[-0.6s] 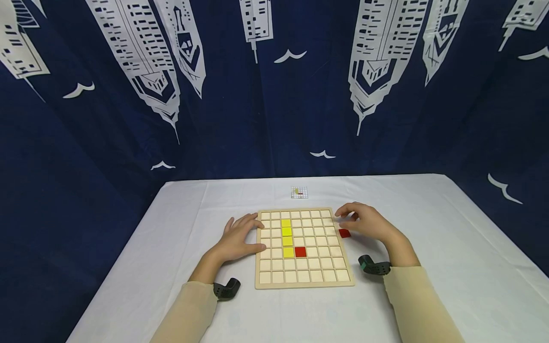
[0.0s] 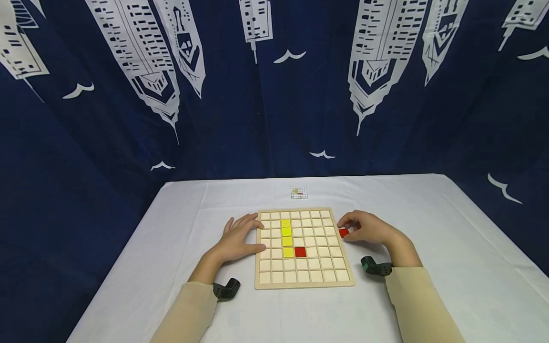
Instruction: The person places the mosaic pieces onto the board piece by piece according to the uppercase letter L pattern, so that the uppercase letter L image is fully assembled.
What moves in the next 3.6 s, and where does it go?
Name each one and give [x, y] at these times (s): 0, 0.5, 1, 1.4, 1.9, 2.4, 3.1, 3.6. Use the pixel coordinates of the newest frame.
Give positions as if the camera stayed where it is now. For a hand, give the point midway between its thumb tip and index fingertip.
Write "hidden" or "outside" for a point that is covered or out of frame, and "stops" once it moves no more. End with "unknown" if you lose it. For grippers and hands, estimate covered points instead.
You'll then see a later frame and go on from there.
red square mosaic tile: [344, 232] [344, 233] [344, 232] [342, 229] [328, 233] [317, 243] [311, 251] [312, 252]
right hand: [347, 232] [348, 234] [347, 233] [344, 231] [333, 236] [321, 246] [317, 252] [317, 250]

